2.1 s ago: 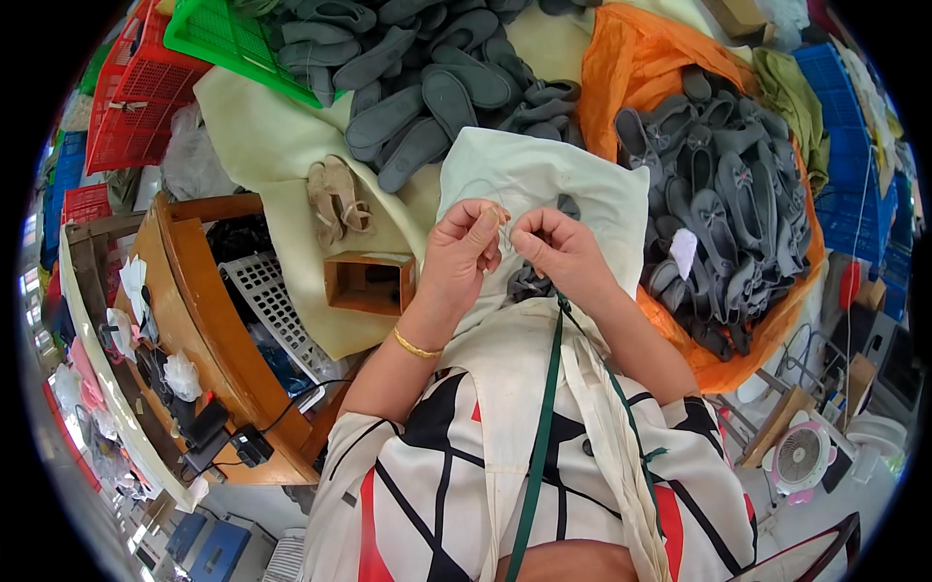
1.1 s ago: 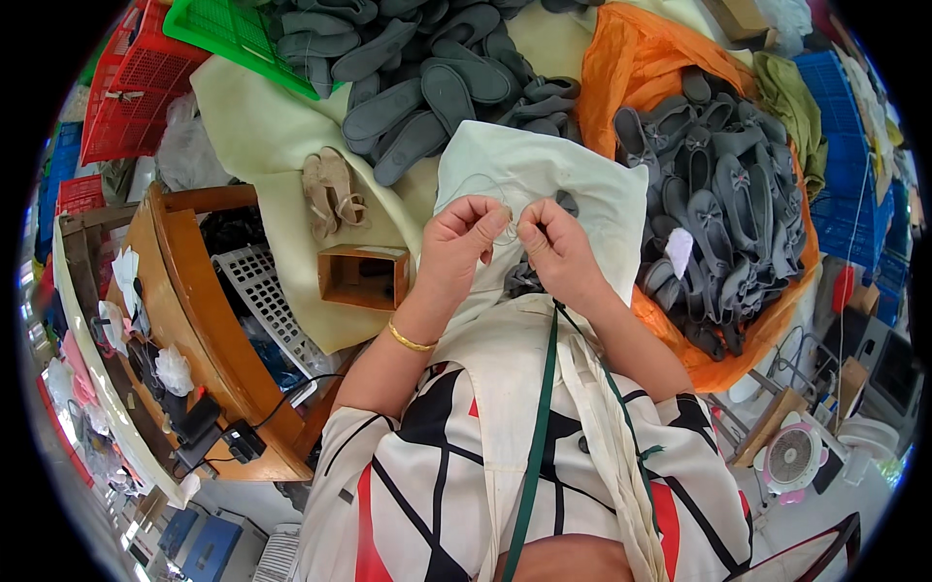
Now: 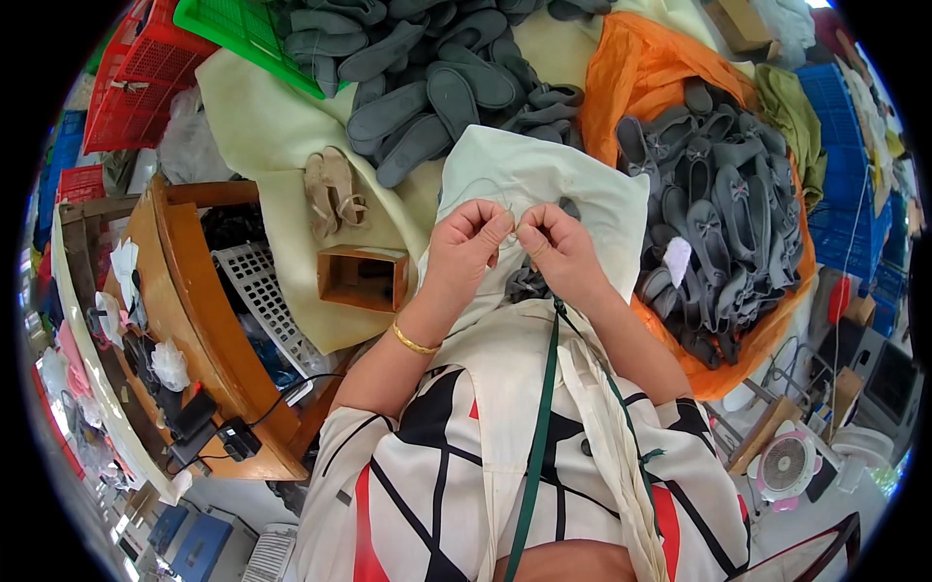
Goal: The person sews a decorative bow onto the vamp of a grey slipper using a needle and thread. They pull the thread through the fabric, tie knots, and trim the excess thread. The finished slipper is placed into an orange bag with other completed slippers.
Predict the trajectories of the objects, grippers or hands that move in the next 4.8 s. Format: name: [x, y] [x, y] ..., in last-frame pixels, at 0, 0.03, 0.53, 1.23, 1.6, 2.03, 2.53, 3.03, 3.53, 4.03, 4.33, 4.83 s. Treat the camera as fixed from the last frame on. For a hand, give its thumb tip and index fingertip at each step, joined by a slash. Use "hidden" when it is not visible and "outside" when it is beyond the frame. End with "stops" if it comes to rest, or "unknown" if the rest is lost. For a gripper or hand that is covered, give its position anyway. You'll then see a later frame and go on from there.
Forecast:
needle with grey thread: [514, 226] [515, 225] [519, 226] [519, 228] [518, 227] [519, 227] [442, 252] [502, 227] [532, 211] [498, 206] [420, 233] [450, 229]
left hand: [505, 218]/[505, 222] [505, 219]/[505, 222] [510, 215]/[514, 229] [511, 219]/[513, 228] [508, 217]/[514, 229] [510, 220]/[510, 226] [413, 198]/[416, 198] [367, 220]/[368, 226] [442, 184]/[451, 200] [480, 206]/[494, 199] [349, 257]/[346, 259] [347, 251]/[346, 254]
right hand: [519, 231]/[523, 237] [519, 231]/[524, 238] [524, 225]/[524, 236] [522, 228]/[527, 235] [528, 221]/[526, 233] [523, 232]/[528, 237] [476, 327]/[479, 322] [626, 236]/[631, 233] [619, 237]/[618, 227] [504, 217]/[506, 225] [471, 209]/[476, 217] [598, 209]/[598, 196]

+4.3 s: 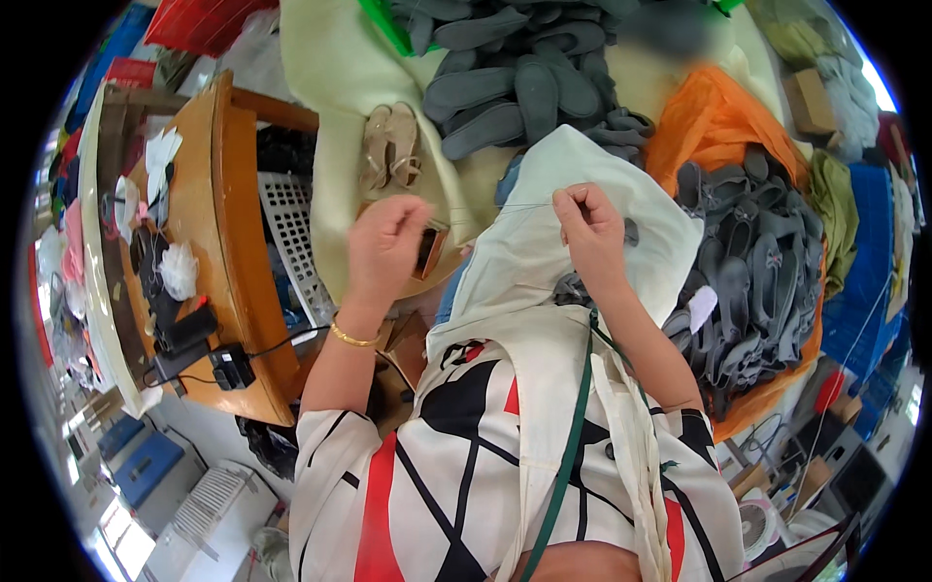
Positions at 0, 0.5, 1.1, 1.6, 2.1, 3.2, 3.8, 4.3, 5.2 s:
needle with grey thread: [502, 207] [549, 210] [609, 294] [584, 195] [612, 192] [605, 269] [576, 236] [613, 245] [613, 228]
left hand: [424, 208]/[419, 210] [410, 205]/[407, 208] [509, 291]/[502, 302] [415, 191]/[418, 195] [428, 166]/[431, 175] [588, 270]/[582, 274] [524, 220]/[526, 211] [592, 247]/[589, 246] [601, 219]/[601, 221]
right hand: [556, 199]/[558, 208] [716, 230]/[721, 220] [905, 248]/[903, 259] [872, 261]/[870, 262] [870, 287]/[868, 303] [624, 285]/[624, 271] [614, 252]/[617, 254] [632, 248]/[633, 249] [608, 276]/[623, 281]

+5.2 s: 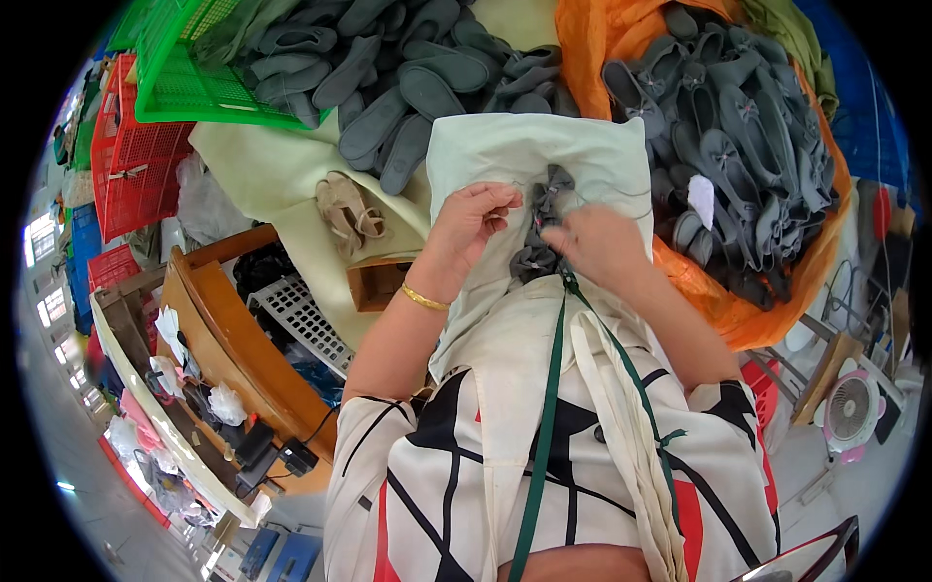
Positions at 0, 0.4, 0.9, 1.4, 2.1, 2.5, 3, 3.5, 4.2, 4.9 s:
needle with grey thread: [527, 191] [517, 178] [517, 181] [523, 198] [541, 228] [564, 209] [557, 211] [530, 205] [533, 223] [523, 214]
small metal scissors: [561, 262] [574, 270] [547, 230] [517, 221] [550, 262] stops
left hand: [508, 190]/[512, 191] [502, 189]/[507, 190] [503, 192]/[508, 194] [507, 194]/[511, 196] [531, 234]/[529, 236] [499, 393]/[562, 355] [537, 246]/[529, 201] [505, 200]/[515, 214] [524, 229]/[525, 237] [511, 220]/[497, 222]
right hand: [551, 238]/[576, 231] [588, 282]/[583, 272] [534, 228]/[555, 258] [520, 223]/[544, 250] [541, 244]/[531, 218] [579, 213]/[575, 217] [575, 221]/[574, 225] [547, 214]/[550, 209] [539, 218]/[542, 215] [535, 221]/[544, 220]

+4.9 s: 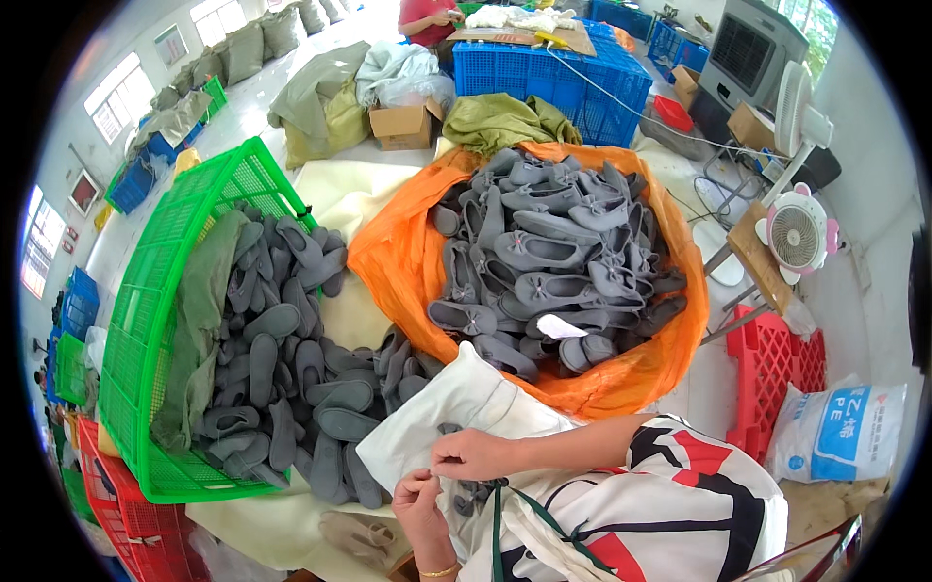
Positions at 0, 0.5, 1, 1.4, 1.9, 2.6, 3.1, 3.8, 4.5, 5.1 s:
grey fabric bow: [471, 497] [471, 497] [471, 497] [471, 497] [471, 497] [441, 496] [434, 480] [444, 493] [454, 498] [462, 499]
needle with grey thread: [434, 471] [445, 452] [456, 434] [480, 408] [481, 393] [490, 393] [439, 468] [438, 460] [452, 490] [456, 493]
left hand: [433, 479]/[426, 486] [429, 486]/[414, 496] [355, 535]/[351, 536] [346, 528]/[342, 527] [344, 533]/[336, 532] [441, 510]/[433, 505] [432, 495]/[418, 487] [440, 503]/[427, 493] [446, 507]/[432, 496] [459, 509]/[444, 497]
right hand: [441, 471]/[447, 465] [439, 454]/[444, 450] [582, 263]/[579, 267] [623, 244]/[608, 241] [593, 254]/[591, 257] [503, 354]/[498, 350] [444, 473]/[446, 473] [444, 464]/[441, 462] [466, 483]/[457, 488] [467, 492]/[463, 496]

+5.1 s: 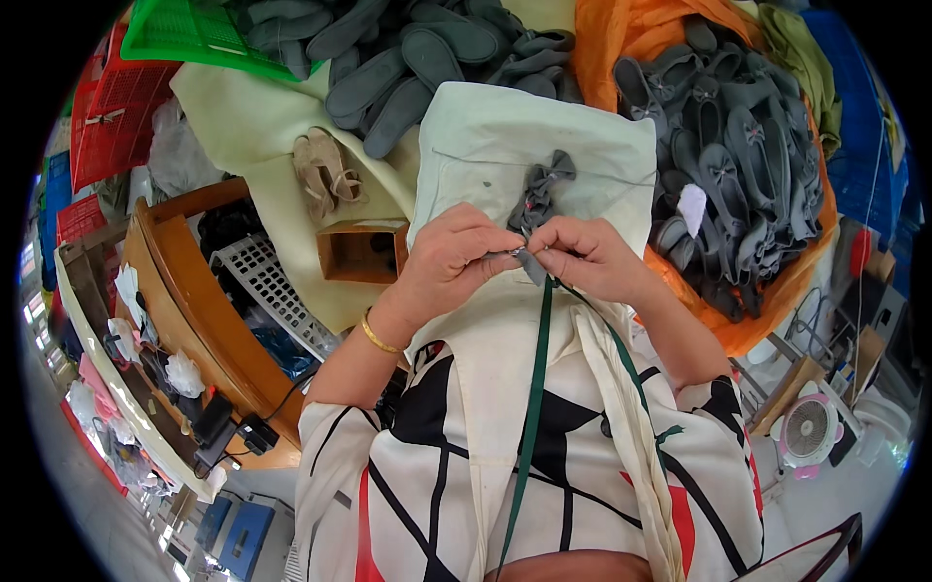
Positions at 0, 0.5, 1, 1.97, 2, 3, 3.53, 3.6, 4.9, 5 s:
grey slipper: [398, 118] [398, 118] [398, 118] [398, 118] [398, 118] [398, 118] [398, 118] [408, 104] [459, 215] [462, 217]
grey fabric bow: [521, 258] [522, 257] [518, 248] [486, 206] [476, 203] [557, 215] [619, 153] [618, 153] [575, 159] [536, 178]
needle with grey thread: [527, 247] [526, 247] [526, 235] [603, 208] [606, 202] [591, 208] hidden hidden [615, 169] [580, 176]
left hand: [513, 267]/[518, 242] [510, 267]/[517, 244] [516, 257]/[516, 238] [477, 222]/[478, 205] [469, 219]/[469, 202] [570, 221]/[570, 213] [412, 109]/[406, 108] [401, 115]/[390, 113] [480, 228]/[476, 208] [485, 228]/[484, 210]
right hand: [541, 258]/[530, 257] [545, 257]/[531, 257] [536, 247]/[529, 244] [670, 201]/[672, 212] [705, 186]/[704, 197] [588, 221]/[586, 208] [629, 151]/[634, 141] [626, 149]/[631, 137] [597, 164]/[596, 157] [558, 184]/[554, 178]

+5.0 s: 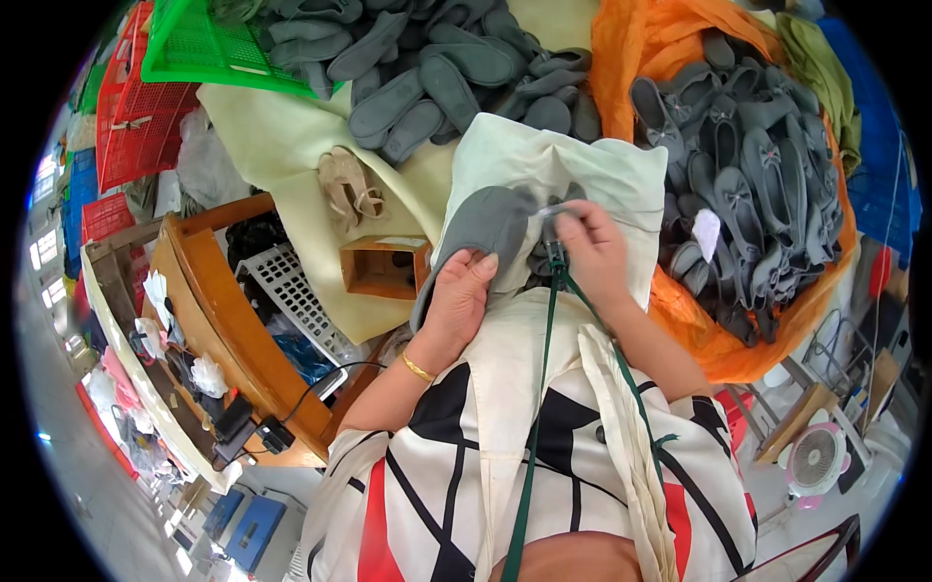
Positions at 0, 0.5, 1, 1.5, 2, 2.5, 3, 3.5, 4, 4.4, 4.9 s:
grey slipper: [472, 247] [466, 249] [467, 251] [467, 253] [469, 252] [467, 252] [460, 255] [470, 251] [471, 229] [528, 192] [546, 223]
grey fabric bow: [545, 210] [463, 258] [464, 260] [465, 261] [467, 261] [464, 260] [470, 260] [473, 254] [496, 236] [551, 221] [549, 248]
needle with grey thread: [582, 212] [509, 247] [490, 245] [494, 249] [495, 248] [491, 246] [491, 217] [565, 218] [631, 219] [618, 272] [629, 248]
left hand: [490, 261]/[490, 243] [471, 239]/[475, 227] [471, 242]/[473, 230] [474, 243]/[476, 229] [477, 244]/[479, 231] [473, 242]/[475, 233] [485, 248]/[489, 235] [473, 232]/[489, 229] [511, 229]/[519, 231] [564, 238]/[544, 231] [557, 260]/[547, 238]
right hand: [560, 220]/[557, 213] [521, 249]/[519, 248] [506, 255]/[506, 250] [508, 257]/[506, 250] [508, 253]/[505, 248] [506, 256]/[503, 247] [499, 228]/[501, 219] [589, 205]/[580, 201] [774, 211]/[769, 195] [626, 286]/[629, 289] [632, 257]/[639, 260]

